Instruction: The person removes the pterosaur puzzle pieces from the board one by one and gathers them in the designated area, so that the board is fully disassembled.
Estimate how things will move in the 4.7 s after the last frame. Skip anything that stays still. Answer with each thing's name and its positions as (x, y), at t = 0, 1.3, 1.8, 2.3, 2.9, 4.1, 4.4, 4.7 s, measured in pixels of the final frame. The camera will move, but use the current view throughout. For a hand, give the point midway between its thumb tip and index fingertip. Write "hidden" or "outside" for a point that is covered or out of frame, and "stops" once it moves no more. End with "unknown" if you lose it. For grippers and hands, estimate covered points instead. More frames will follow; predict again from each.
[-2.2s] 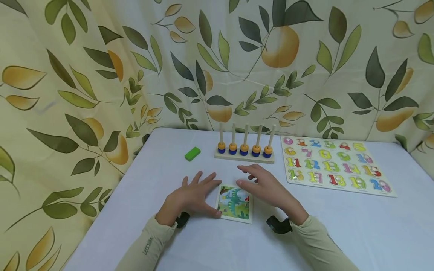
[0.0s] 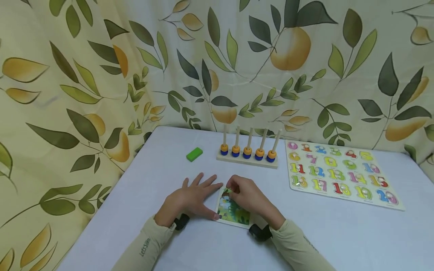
green and brown corner puzzle piece: (227, 192) (272, 200) (303, 204) (342, 209) (364, 217) (366, 216) stops
right hand: (236, 191) (281, 194) (314, 200) (352, 202) (376, 211) (378, 210) (369, 200) (353, 190)

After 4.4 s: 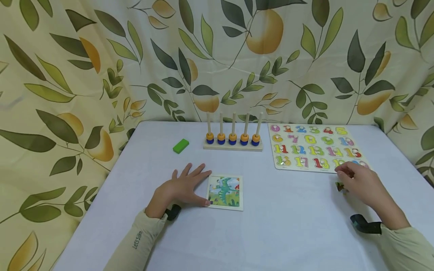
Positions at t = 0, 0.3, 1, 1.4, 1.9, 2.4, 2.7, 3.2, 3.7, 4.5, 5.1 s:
right hand: (344, 172) (330, 165) (297, 160) (279, 162) (253, 170) (238, 178) (232, 182) (229, 185) (229, 185) (229, 186) (234, 184)

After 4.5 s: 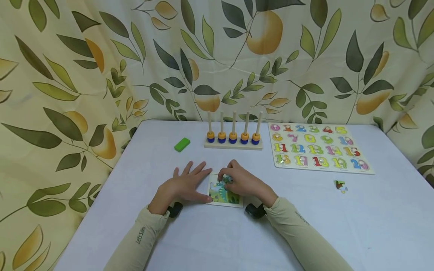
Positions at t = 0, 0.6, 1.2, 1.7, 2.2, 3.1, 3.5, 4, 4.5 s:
teal and white edge puzzle piece: (226, 179) (227, 180) (226, 182) (238, 183) (259, 177) (325, 159) (351, 163) (358, 182) (358, 187)
right hand: (229, 183) (234, 182) (234, 181) (249, 180) (272, 174) (336, 153) (362, 159) (371, 176) (371, 180)

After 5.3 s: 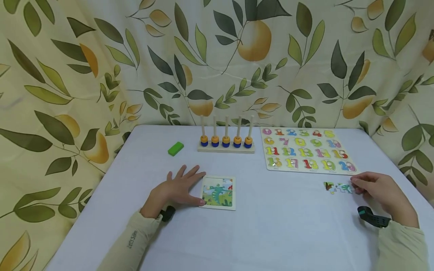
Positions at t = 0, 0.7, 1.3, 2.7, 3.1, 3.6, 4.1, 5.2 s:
pale blue and red corner puzzle piece: (228, 183) (228, 183) (228, 183) (231, 183) (230, 183) (231, 182) (230, 179) (286, 154)
right hand: (360, 179) (325, 166) (292, 168) (233, 189) (233, 189) (236, 185) (238, 180) (292, 152)

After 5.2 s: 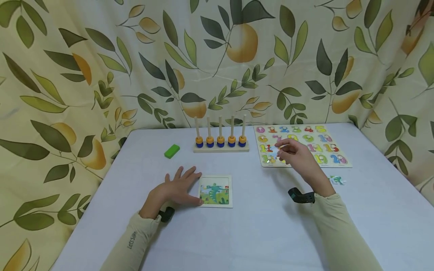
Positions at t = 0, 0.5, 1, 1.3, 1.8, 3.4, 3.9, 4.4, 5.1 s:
pale blue and red corner puzzle piece: (278, 151) (307, 148) (332, 148) (350, 155) (363, 170) hidden hidden hidden (355, 182)
right hand: (284, 148) (311, 142) (339, 143) (360, 149) (374, 165) unknown

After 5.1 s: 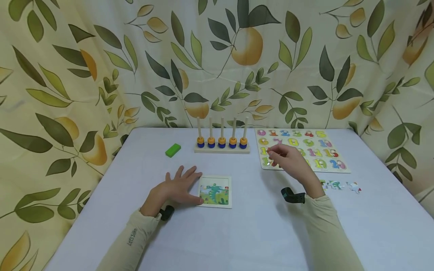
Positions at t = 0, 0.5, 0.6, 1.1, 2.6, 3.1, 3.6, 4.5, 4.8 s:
light blue edge puzzle piece: (205, 190) (205, 190) (205, 190) (205, 190) (207, 187) (220, 178) (236, 179) (269, 185) (278, 185)
right hand: (274, 153) (228, 163) (224, 166) (218, 178) (218, 185) (231, 175) (248, 176) (279, 182) (289, 183)

